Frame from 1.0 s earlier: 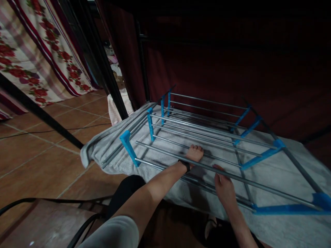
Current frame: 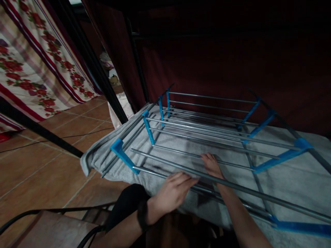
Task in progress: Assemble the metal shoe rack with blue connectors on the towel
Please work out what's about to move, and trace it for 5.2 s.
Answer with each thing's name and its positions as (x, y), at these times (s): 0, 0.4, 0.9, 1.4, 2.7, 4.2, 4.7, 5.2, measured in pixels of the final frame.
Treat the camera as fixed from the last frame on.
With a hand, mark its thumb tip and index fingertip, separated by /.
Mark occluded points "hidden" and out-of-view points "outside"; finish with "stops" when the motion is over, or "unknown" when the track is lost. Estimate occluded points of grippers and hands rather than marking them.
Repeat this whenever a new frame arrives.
left hand: (189, 188)/(199, 183) (121, 161)/(122, 161) (153, 148)/(154, 143) (157, 147)/(156, 144) (158, 145)/(157, 143) (157, 143)/(156, 142) (152, 143)/(152, 140) unknown

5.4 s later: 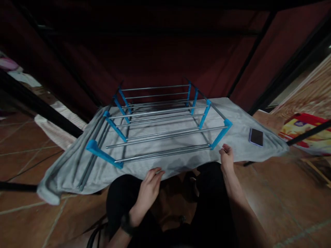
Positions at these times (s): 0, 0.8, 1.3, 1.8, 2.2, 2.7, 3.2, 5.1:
left hand: (159, 179)/(166, 172) (200, 148)/(202, 147) (198, 146)/(206, 144) (201, 146)/(208, 144) (200, 147)/(210, 144) (201, 147)/(210, 143) (213, 145)/(213, 144) (212, 145)/(213, 144)
right hand: (220, 150)/(222, 146) (214, 147)/(211, 146) (214, 146)/(211, 145) (214, 146)/(210, 142) (214, 145)/(211, 142) (214, 145)/(211, 143) stops

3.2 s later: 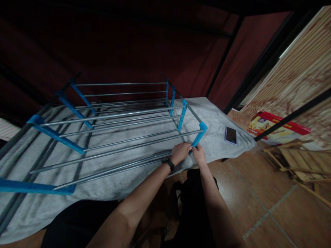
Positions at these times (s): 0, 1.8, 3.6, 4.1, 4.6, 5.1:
metal shoe rack with blue connectors: (136, 125) (124, 130) (129, 132) (137, 130) (134, 131) (134, 130)
thin metal rod: (133, 163) (143, 159) (137, 167) stops
thin metal rod: (131, 147) (131, 147) (131, 147) (133, 149) (141, 145) (139, 147)
left hand: (191, 148)/(192, 147) (191, 149)/(192, 148) (32, 195)/(46, 184) outside/(13, 168) outside/(26, 165) outside/(24, 167)
right hand: (193, 149)/(192, 147) (191, 150)/(190, 148) (190, 150)/(193, 146) (109, 174)/(95, 163) (74, 165)/(71, 164) (64, 167)/(62, 166)

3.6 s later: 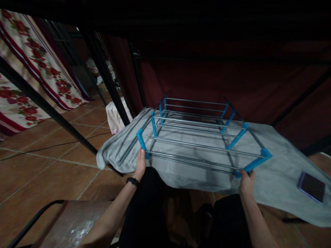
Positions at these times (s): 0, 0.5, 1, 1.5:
left hand: (143, 149)/(144, 147) (135, 132)/(144, 133) (137, 131)/(147, 133) (138, 131)/(146, 134)
right hand: (242, 172)/(246, 170) (184, 155)/(178, 145) (164, 142)/(160, 141) (162, 141)/(158, 140)

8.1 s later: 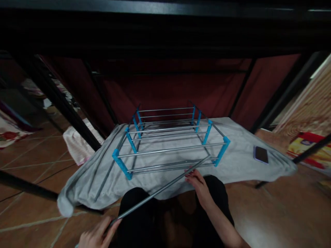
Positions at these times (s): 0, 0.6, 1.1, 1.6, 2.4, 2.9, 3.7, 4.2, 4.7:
thin metal rod: (158, 192) (169, 174) (169, 167) (169, 166) (174, 163) (173, 162) (176, 161) stops
left hand: (117, 222)/(117, 222) (146, 187)/(143, 187) (146, 177)/(145, 176) (141, 176)/(145, 171) (146, 171)/(150, 164) (146, 168)/(150, 162) (149, 168)/(151, 165) (150, 167)/(155, 163) (151, 179)/(157, 175)
right hand: (189, 176)/(190, 169) (202, 159)/(202, 159) (203, 156)/(203, 156) (203, 156)/(203, 156) (193, 165)/(193, 163) (175, 172)/(167, 171) (148, 166)/(140, 165) (128, 171)/(129, 170) (126, 170)/(128, 170)

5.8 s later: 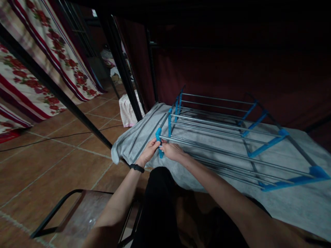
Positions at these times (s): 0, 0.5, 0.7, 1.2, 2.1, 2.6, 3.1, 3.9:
thin metal rod: (208, 169) (208, 169) (208, 169) (208, 169) (208, 169) (208, 169) (208, 169) (216, 170)
thin metal rod: (217, 160) (218, 160) (219, 160) (219, 162) (218, 161) (211, 157) (213, 158) (218, 159)
left hand: (161, 142)/(164, 141) (161, 144)/(163, 142) (161, 146)/(163, 142) (161, 146)/(162, 143) (163, 145)/(166, 140) (165, 143)/(166, 137) (156, 152)/(151, 144) (194, 174)/(204, 171)

